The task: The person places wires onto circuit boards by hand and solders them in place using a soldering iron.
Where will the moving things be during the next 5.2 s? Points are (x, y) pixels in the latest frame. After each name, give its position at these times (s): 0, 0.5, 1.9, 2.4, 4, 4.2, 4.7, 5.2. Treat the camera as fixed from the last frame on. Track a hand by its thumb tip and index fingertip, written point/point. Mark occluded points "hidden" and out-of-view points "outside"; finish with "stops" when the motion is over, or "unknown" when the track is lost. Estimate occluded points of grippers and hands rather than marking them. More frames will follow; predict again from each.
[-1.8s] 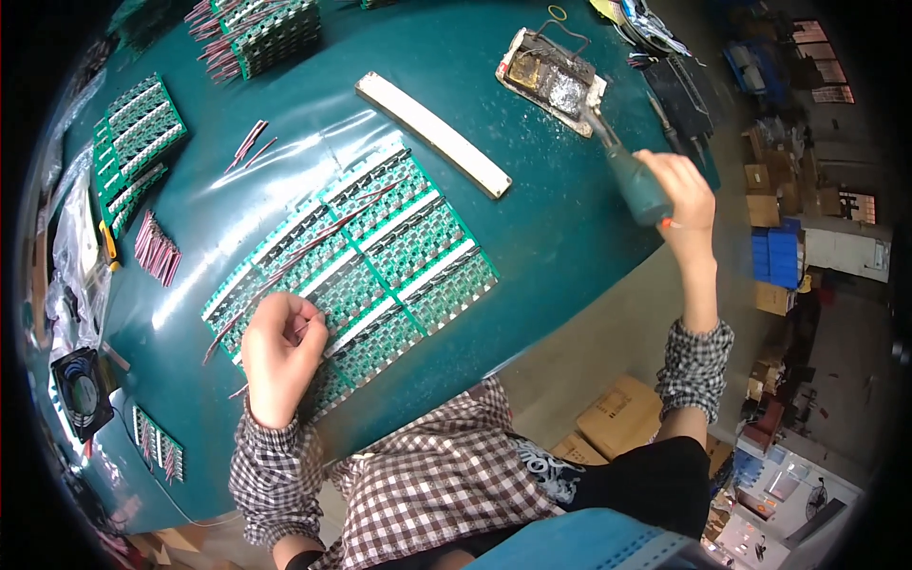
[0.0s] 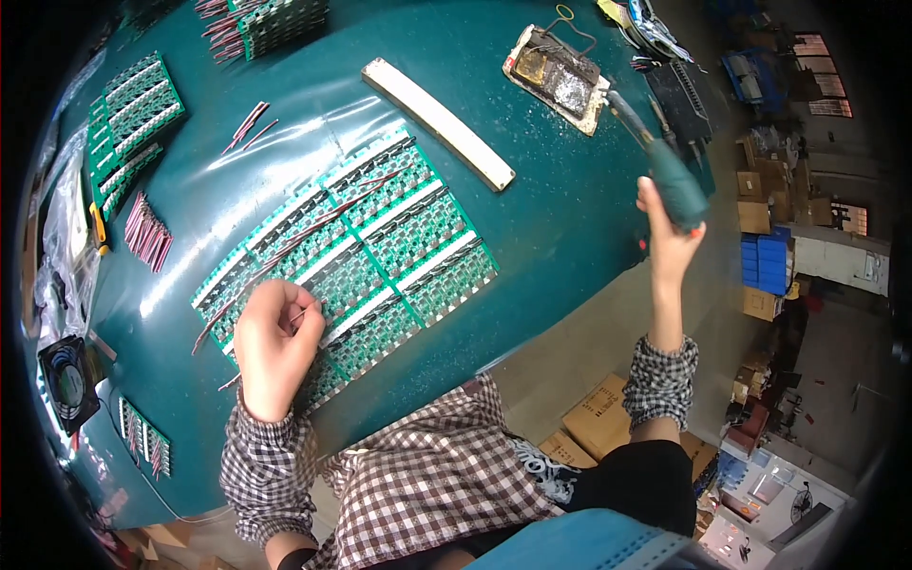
green soldering gun: (664, 161) (662, 160) (662, 222) (587, 251) (500, 297) stops
short red and white wire: (296, 316) (298, 315) (306, 308) (319, 300) (327, 299) stops
left hand: (308, 311)/(303, 310) (309, 311)/(303, 310) (315, 306)/(308, 301) (325, 300)/(317, 300) stops
right hand: (642, 186)/(651, 181) (638, 186)/(647, 182) (667, 246)/(639, 241) (606, 279)/(563, 275) (495, 356)/(493, 313) (489, 360)/(490, 319) (487, 361)/(489, 320) (492, 358)/(495, 326)

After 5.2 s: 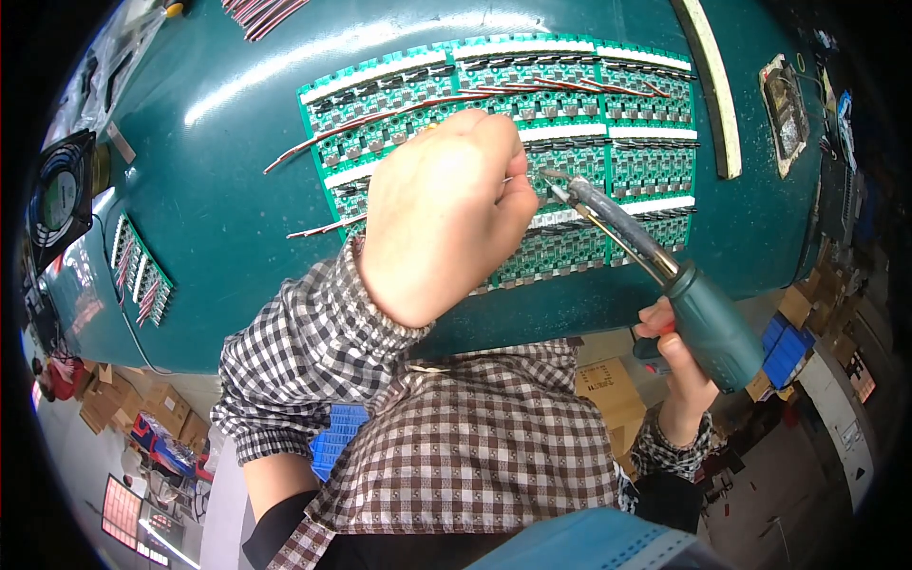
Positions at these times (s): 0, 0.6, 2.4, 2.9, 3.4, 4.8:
right hand: (659, 340)/(659, 303) (656, 343)/(660, 293) (644, 347)/(657, 299) (637, 347)/(661, 300) (651, 348)/(662, 305) (629, 354)/(668, 298)

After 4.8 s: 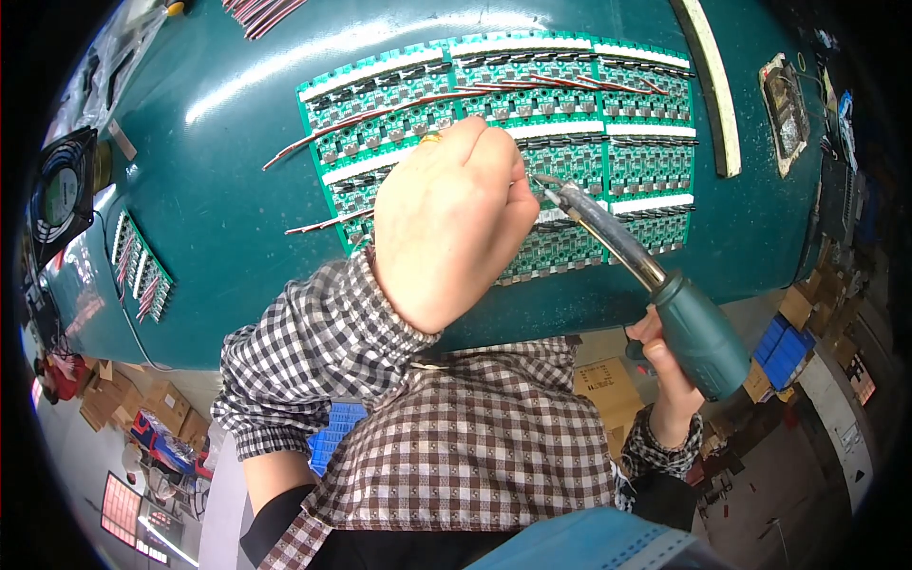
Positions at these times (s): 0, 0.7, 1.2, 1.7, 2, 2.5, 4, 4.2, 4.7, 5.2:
green soldering gun: (674, 295) (672, 294) (686, 294) (729, 267) (742, 241) (741, 235) (742, 234) (762, 257) (813, 274) (768, 288)
left hand: (503, 180)/(500, 174) (505, 181)/(501, 175) (505, 181)/(502, 175) (498, 193)/(498, 182) (483, 241)/(510, 193) (473, 241)/(519, 191) (481, 214)/(506, 175) (492, 195)/(500, 183) (472, 196)/(475, 194) (486, 186)/(486, 178)
right hand: (627, 351)/(666, 296) (625, 348)/(664, 295) (644, 346)/(664, 300) (720, 305)/(697, 268) (740, 280)/(706, 251) (744, 277)/(707, 247) (745, 271)/(710, 244) (759, 285)/(729, 258) (792, 265)/(797, 257) (762, 320)/(737, 291)

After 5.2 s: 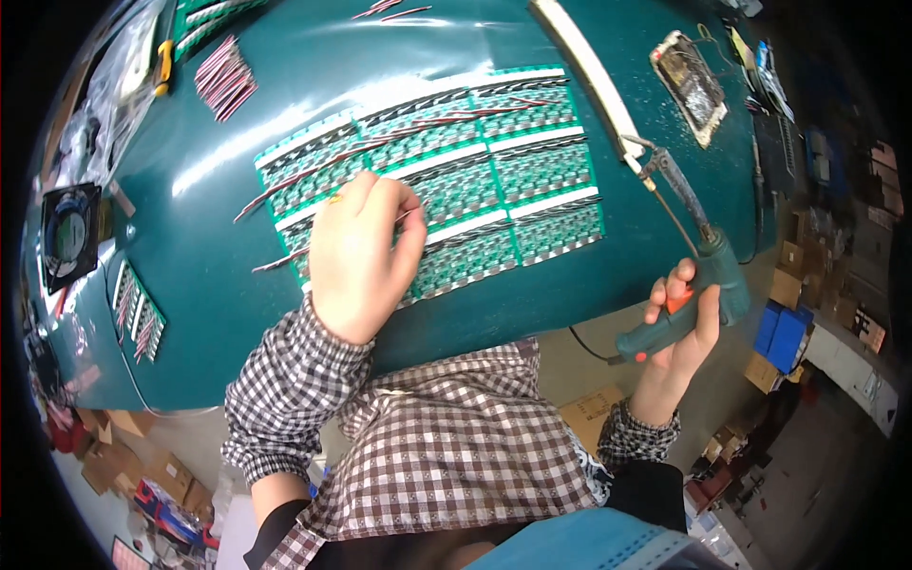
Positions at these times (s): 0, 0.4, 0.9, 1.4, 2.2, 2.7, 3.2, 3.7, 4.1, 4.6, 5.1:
green soldering gun: (715, 254) (664, 260) (629, 258) (641, 269) (635, 277) (628, 256) (614, 269) (613, 276) stops
short red and white wire: (405, 215) (422, 208) hidden hidden (397, 214) (420, 209) hidden hidden hidden hidden hidden
left hand: (412, 219)/(408, 210) (425, 210)/(417, 203) (423, 208)/(422, 202) (461, 234)/(465, 215) (456, 208)/(474, 224) (416, 224)/(415, 203) (421, 211)/(419, 204) stops
right hand: (718, 287)/(684, 268) (660, 309)/(636, 274) (617, 309)/(607, 266) (649, 314)/(605, 297) (638, 322)/(601, 303) (613, 311)/(605, 274) (591, 328)/(598, 277) (574, 337)/(599, 278) stops

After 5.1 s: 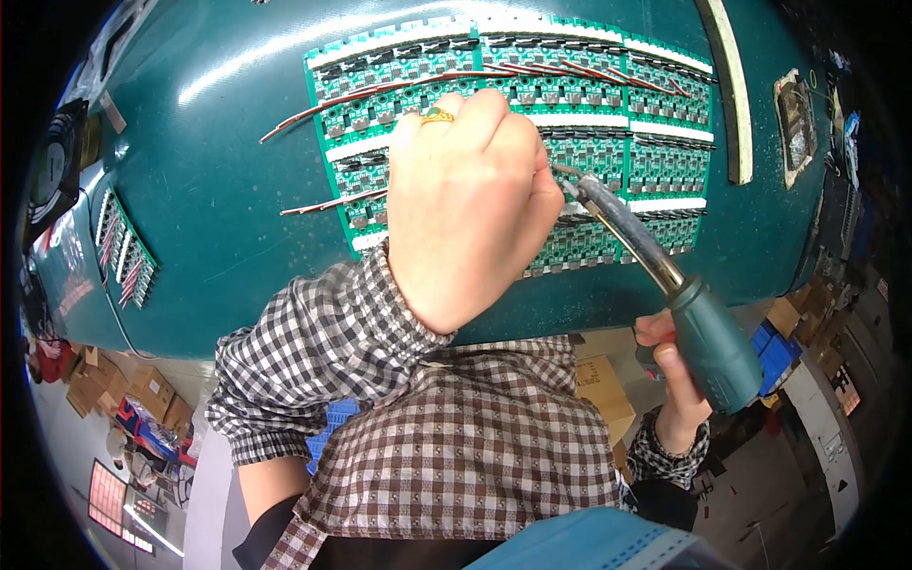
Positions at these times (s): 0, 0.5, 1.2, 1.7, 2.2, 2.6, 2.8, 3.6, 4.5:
green soldering gun: (693, 302) (698, 305) (695, 311) (662, 328) (664, 329) (664, 329) (665, 330) (661, 330) (715, 326)
right hand: (641, 353)/(675, 298) (650, 349)/(677, 297) (645, 357)/(671, 308) (608, 357)/(639, 327) (611, 358)/(641, 328) (607, 358)/(641, 328) (609, 357)/(643, 328) (603, 360)/(639, 328) (687, 361)/(674, 322)

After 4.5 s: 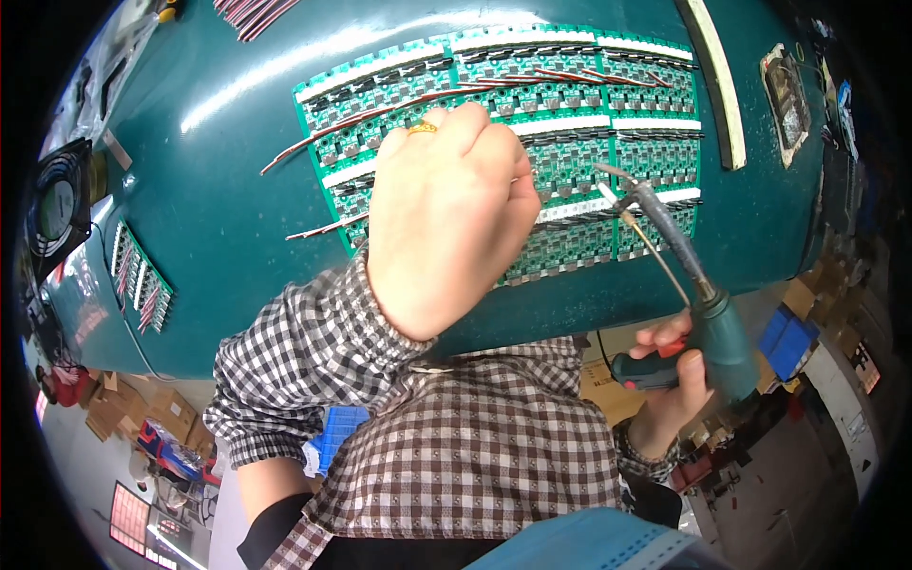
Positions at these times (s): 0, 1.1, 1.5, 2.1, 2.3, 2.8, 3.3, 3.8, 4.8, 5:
green soldering gun: (715, 316) (828, 245) (778, 277) (824, 256) (828, 244) (824, 256) (828, 239) (844, 282) (733, 271) (720, 280)
short red and white wire: (516, 178) hidden hidden (440, 193) (453, 186) (459, 185) (467, 184) (476, 182) (499, 175) (498, 178)
left hand: (500, 176)/(503, 173) (452, 191)/(453, 179) (563, 272)/(569, 249) (435, 203)/(436, 172) (433, 203)/(432, 181) (434, 199)/(433, 179) unknown
right hand: (688, 355)/(674, 316) (814, 258)/(807, 242) (780, 305)/(749, 293) (818, 271)/(800, 256) (821, 254)/(804, 244) (814, 261)/(800, 254) (813, 241)/(805, 237) (824, 275)/(819, 261) (743, 303)/(699, 291) (723, 319)/(686, 293)

